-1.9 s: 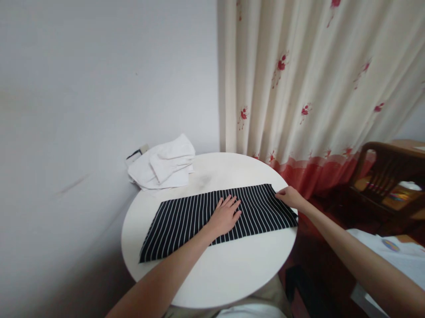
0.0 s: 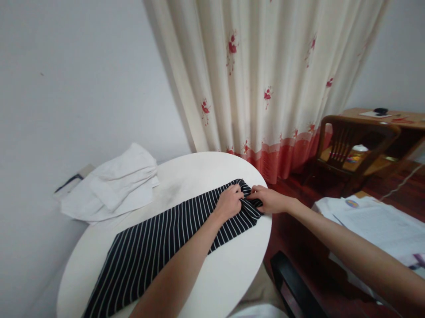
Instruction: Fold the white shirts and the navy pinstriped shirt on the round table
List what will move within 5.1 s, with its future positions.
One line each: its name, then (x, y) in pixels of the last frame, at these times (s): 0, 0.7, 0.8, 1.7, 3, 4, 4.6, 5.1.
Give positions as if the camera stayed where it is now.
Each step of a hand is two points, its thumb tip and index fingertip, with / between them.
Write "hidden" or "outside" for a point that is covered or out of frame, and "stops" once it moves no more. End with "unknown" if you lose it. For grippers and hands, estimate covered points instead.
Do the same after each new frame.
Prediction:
navy pinstriped shirt: (186, 228) (185, 228) (185, 228) (187, 230) (206, 214) (183, 246) (182, 248) (179, 257)
left hand: (237, 200)/(244, 203) (235, 196)/(242, 198) (236, 196)/(244, 195) (249, 203)/(251, 194) (216, 160)/(221, 155) (126, 270)/(145, 261) (112, 288)/(139, 269) (168, 273)/(171, 246)
right hand: (256, 209)/(249, 205) (248, 208)/(249, 212) (250, 207)/(250, 211) (259, 204)/(258, 195) (243, 166)/(241, 166) (164, 317)/(158, 313) outside (192, 217)/(181, 219)

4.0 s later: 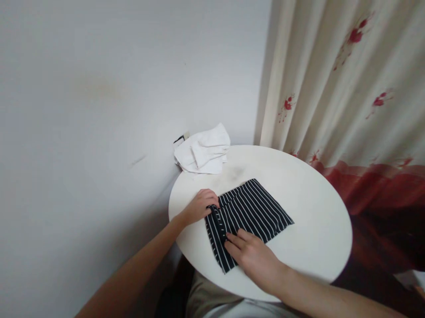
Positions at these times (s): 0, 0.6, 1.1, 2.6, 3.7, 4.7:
navy pinstriped shirt: (247, 215) (246, 216) (245, 220) (245, 222) (237, 230) (240, 224)
left hand: (207, 208)/(219, 209) (200, 214)/(216, 212) (232, 227)/(237, 209) (206, 202)/(203, 200) (235, 216)/(230, 201) (222, 221)/(210, 206)
right hand: (232, 254)/(228, 248) (222, 264)/(216, 257) (268, 196)/(257, 193) (251, 187)/(247, 180) (238, 206)/(232, 196) (258, 193)/(255, 185)

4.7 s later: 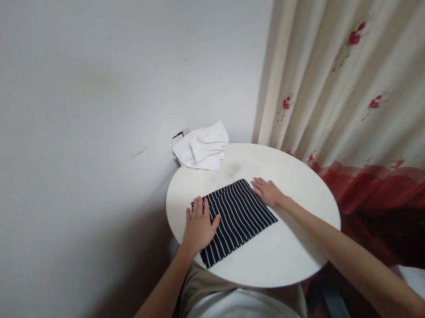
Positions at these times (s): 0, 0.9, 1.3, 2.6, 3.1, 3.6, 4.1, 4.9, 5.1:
navy pinstriped shirt: (235, 218) (235, 219) (234, 220) (281, 161) (280, 159) (285, 155) stops
left hand: (217, 215)/(207, 200) (207, 220)/(205, 205) (206, 240)/(207, 230) unknown
right hand: (254, 189)/(252, 182) (253, 180)/(249, 175) (254, 193)/(253, 192) (294, 154)/(300, 155) (285, 151)/(288, 149) (261, 163)/(267, 158) (263, 163)/(270, 158) (266, 169)/(270, 162) (269, 167)/(271, 161)

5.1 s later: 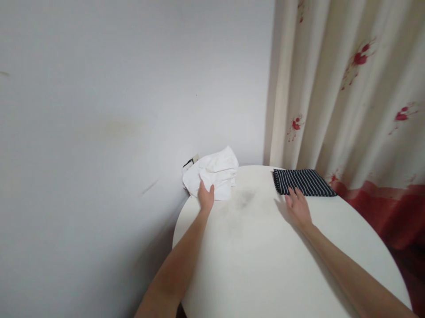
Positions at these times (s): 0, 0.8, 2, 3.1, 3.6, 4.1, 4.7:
white collared shirt: (213, 173) (222, 176) (252, 210) (263, 238) (265, 236) (262, 221) (261, 238)
left hand: (212, 183)/(203, 177) (244, 199)/(249, 198) (220, 187)/(215, 179) (248, 166)/(252, 164) (238, 198)/(235, 189) (229, 189)/(229, 175) (224, 203)/(229, 199)
right hand: (287, 196)/(288, 187) (286, 195)/(281, 191) (269, 202)/(270, 186) (302, 226)/(297, 229) (288, 202)/(291, 204) (289, 187)/(286, 175) (299, 204)/(305, 211)

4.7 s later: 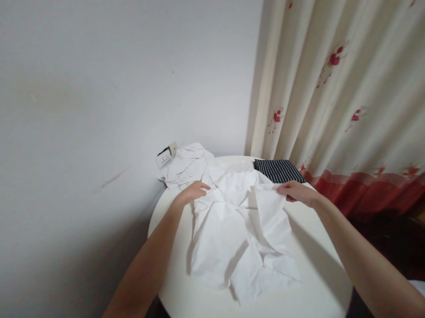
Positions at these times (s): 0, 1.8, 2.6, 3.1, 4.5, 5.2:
white collared shirt: (240, 225) (247, 221) (255, 222) stops
left hand: (205, 195)/(210, 191) (206, 179)/(207, 174) (223, 202)/(232, 198) (149, 221)/(150, 211) (142, 216)/(147, 206) (237, 288)/(253, 282)
right hand: (276, 192)/(280, 198) (283, 172)/(281, 171) (299, 186)/(294, 186) (338, 210)/(335, 202) (349, 211)/(342, 202) (315, 309)/(294, 284)

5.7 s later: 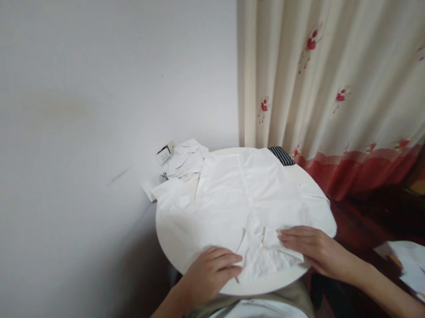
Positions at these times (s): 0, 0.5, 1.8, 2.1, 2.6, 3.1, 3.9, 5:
white collared shirt: (246, 203) (248, 206) (245, 196) (245, 195) (248, 207) stops
left hand: (234, 274)/(243, 268) (214, 264)/(220, 269) (229, 220)/(227, 226) (232, 221)/(225, 226) (226, 264)/(243, 257) (216, 283)/(228, 271) (207, 249)/(212, 230) (234, 208)/(230, 194)
right hand: (301, 252)/(280, 245) (303, 255)/(287, 249) (281, 215)/(292, 229) (277, 209)/(290, 221) (302, 256)/(283, 251) (316, 252)/(301, 243) (292, 223)/(289, 207) (261, 201)/(259, 190)

